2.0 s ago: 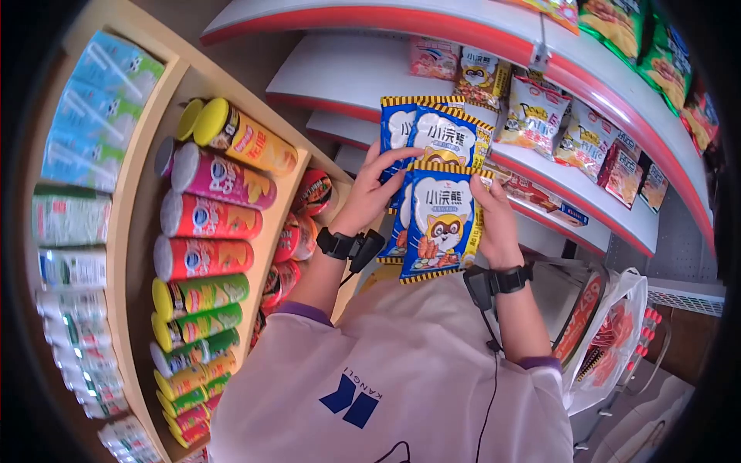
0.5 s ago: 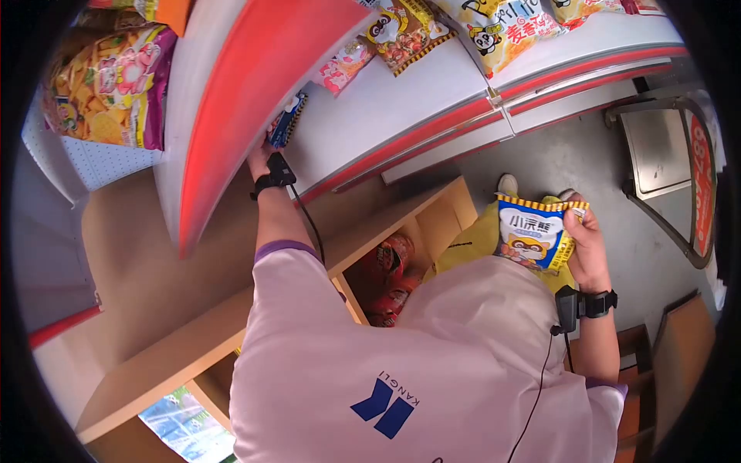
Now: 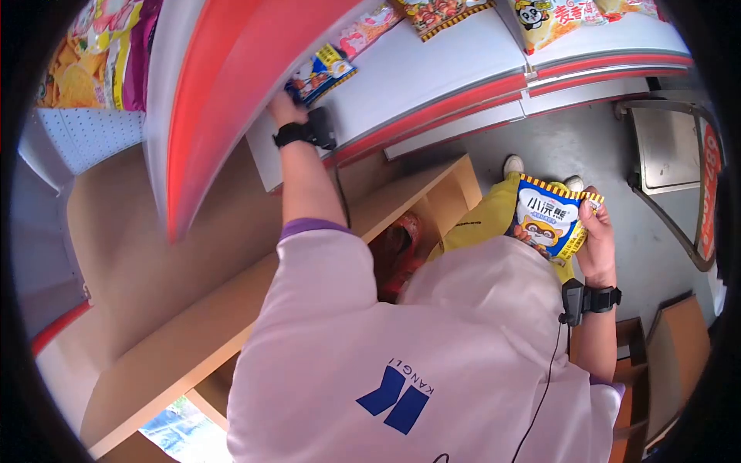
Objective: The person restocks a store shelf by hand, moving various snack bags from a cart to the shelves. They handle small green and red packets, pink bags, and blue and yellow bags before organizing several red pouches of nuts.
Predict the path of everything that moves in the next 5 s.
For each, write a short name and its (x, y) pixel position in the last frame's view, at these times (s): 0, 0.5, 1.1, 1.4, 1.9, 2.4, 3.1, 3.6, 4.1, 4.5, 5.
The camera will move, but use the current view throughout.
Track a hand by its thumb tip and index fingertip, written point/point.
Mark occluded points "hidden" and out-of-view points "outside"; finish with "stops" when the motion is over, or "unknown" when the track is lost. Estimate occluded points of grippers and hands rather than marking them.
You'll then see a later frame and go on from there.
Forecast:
blue and yellow raccoon snack bags: (320, 75) (309, 71) (304, 69) (306, 71) (263, 61) stops
blue and yellow raccoon snack bags: (550, 218) (551, 221) (551, 221) (552, 222) (551, 217) (548, 230) (312, 121) (319, 112) (321, 103) stops
left hand: (287, 76)/(273, 75) (292, 59)/(274, 76) (281, 61)/(272, 60) (279, 63)/(275, 62) (377, 104)/(372, 98) (538, 261)/(530, 192) (298, 124)/(289, 114) (313, 117)/(291, 106) (306, 129)/(287, 134) (510, 160)/(506, 133) (631, 243)/(640, 228)
right hand: (586, 201)/(580, 194) (589, 207)/(582, 196) (584, 206)/(578, 196) (587, 205)/(579, 197) (604, 204)/(593, 192) (604, 203)/(583, 193) (607, 215)/(592, 206) (622, 226)/(613, 218) (625, 222)/(616, 212) (673, 265)/(666, 257) unknown

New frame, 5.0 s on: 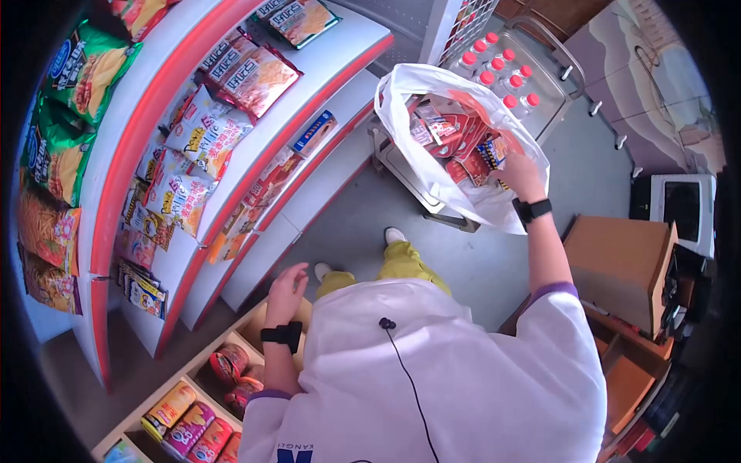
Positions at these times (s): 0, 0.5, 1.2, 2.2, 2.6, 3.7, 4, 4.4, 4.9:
blue and yellow raccoon snack bags: (492, 154) (503, 151) (383, 252) (229, 373) (231, 369) (233, 360) (229, 364) (214, 365) (156, 375)
pink snack bags: (137, 247) (137, 247) (137, 247) (137, 247) (137, 247) (140, 221) (136, 247) (116, 270) (142, 321)
left hand: (302, 279)/(302, 265) (335, 273)/(331, 256) (391, 290)/(336, 237) (231, 389)/(222, 385) (234, 382)/(227, 383) (240, 369)/(236, 372) (238, 372)/(233, 374) (225, 370)/(220, 373) (168, 369)/(164, 372)
right hand: (495, 168)/(506, 158) (514, 150)/(514, 147) (393, 246)/(393, 237) (123, 235)/(108, 227) (121, 211)/(111, 207) (117, 216)/(112, 224) (114, 250)/(110, 246) (100, 263)/(94, 261) (132, 311)/(129, 317)

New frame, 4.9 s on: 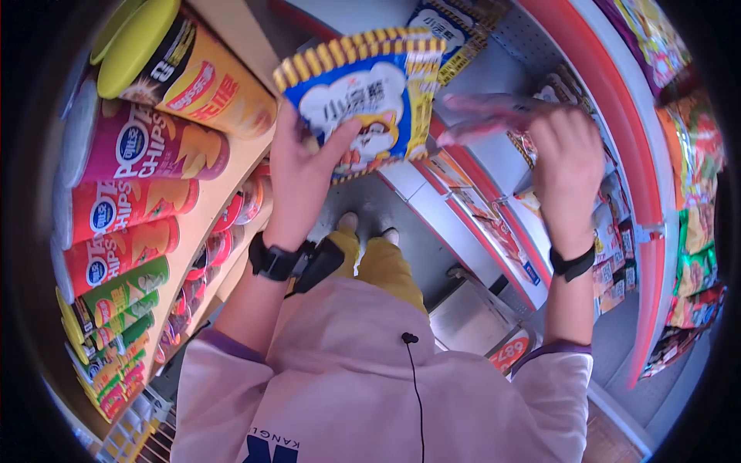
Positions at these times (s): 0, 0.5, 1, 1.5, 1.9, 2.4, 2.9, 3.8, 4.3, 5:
blue and yellow raccoon snack bags: (446, 29) (446, 29) (446, 29) (446, 29) (446, 29) (446, 29) (446, 29) (431, 25) stops
blue and yellow raccoon snack bags: (364, 106) (516, 74) (519, 86) (542, 110) (528, 69) hidden hidden hidden hidden hidden
pink snack bags: (492, 118) (477, 297) (456, 312) (461, 293) (504, 178) (500, 92) (498, 84) (505, 85) stops
left hand: (356, 125)/(330, 92) (512, 47)/(505, 35) (515, 59)/(509, 50) (542, 68)/(538, 46) (398, 123)/(398, 111) (330, 191)/(334, 183) (398, 107)/(382, 60) (442, 73)/(427, 22) (440, 76)/(427, 29) (380, 268)/(390, 252)
right hand: (544, 147)/(538, 127) (484, 328)/(490, 316) (458, 346)/(465, 334) (466, 325)/(473, 311) (554, 181)/(555, 168) (516, 47)/(516, 37) (536, 67)/(550, 59) (487, 139)/(504, 120) (473, 206)/(491, 184) (458, 367)/(461, 360)

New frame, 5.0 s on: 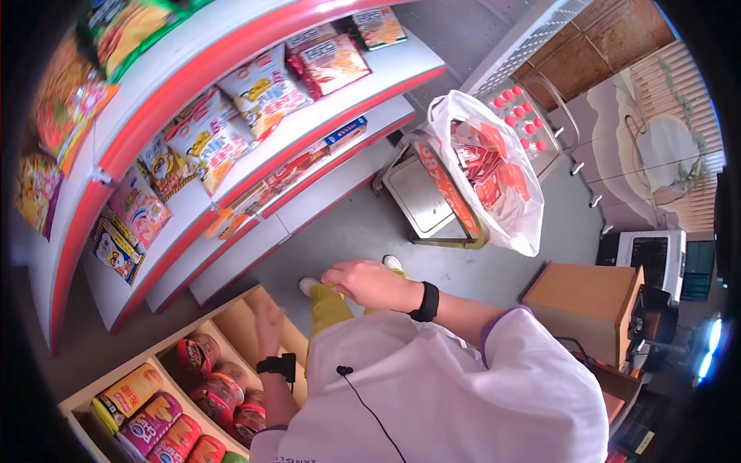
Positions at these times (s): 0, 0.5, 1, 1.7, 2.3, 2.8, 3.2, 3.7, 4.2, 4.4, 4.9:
red and black snack bags: (468, 146) (468, 146) (460, 144) (458, 145) (531, 173) (552, 279) (524, 304) (476, 337) (489, 339) (501, 334) (472, 323)
left hand: (276, 313)/(266, 300) (348, 319)/(340, 313) (352, 336)/(344, 330) (360, 363)/(352, 357) (469, 251)/(459, 224) (538, 305)/(530, 241) (514, 324)/(502, 278) (468, 361)/(447, 331) (489, 361)/(465, 343) (502, 358)/(474, 339) (475, 350)/(429, 334)
right hand: (341, 289)/(335, 284) (492, 238)/(488, 230) (463, 164)/(458, 155) (463, 137)/(461, 136) (559, 160)/(556, 156) (573, 270)/(572, 266) (548, 287)/(545, 282) (519, 322)/(527, 301) (515, 341)/(500, 310) (518, 344)/(503, 319) (495, 333)/(483, 311)

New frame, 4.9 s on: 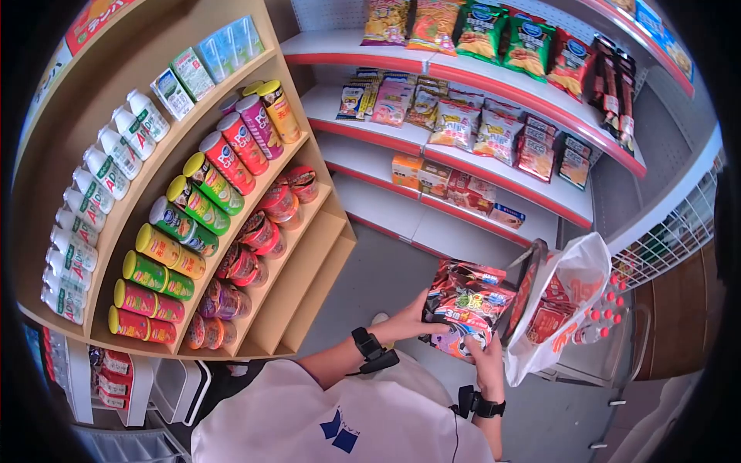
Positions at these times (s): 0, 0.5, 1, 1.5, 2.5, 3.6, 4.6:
blue and yellow raccoon snack bags: (353, 102) (353, 102) (353, 102) (358, 104) (371, 105) (360, 100) (360, 100)
red and black snack bags: (467, 308) (402, 233) (360, 214) (336, 213) (341, 218) (347, 135) (335, 96)
left hand: (445, 328)/(439, 285) (376, 241)/(379, 211) (335, 214)/(338, 200) (328, 201)/(317, 200) (332, 203)/(320, 209) (338, 140)/(327, 141) (348, 209)/(338, 208)
right hand: (468, 336)/(477, 321) (404, 230)/(414, 218) (374, 143)/(375, 139) (365, 88)/(367, 84) (341, 69)/(344, 66) (350, 113)/(330, 102) (336, 80)/(335, 73)

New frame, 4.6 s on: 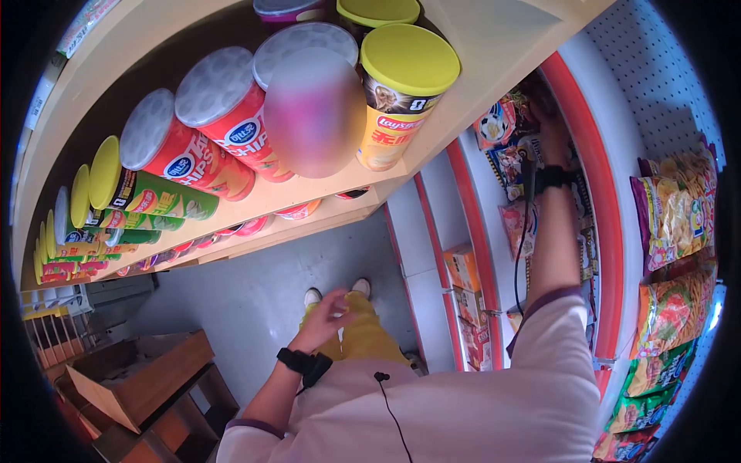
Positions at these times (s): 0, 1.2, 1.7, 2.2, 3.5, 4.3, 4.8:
left hand: (354, 317)/(348, 292) (323, 310)/(327, 293) (320, 371)/(334, 361) (329, 422)/(345, 418) outside (319, 425)/(325, 413) (319, 430)/(328, 417)
right hand: (531, 106)/(539, 95) (384, 349)/(386, 346) (323, 431)/(332, 429) outside (408, 462)/(426, 459) outside/(420, 457) outside

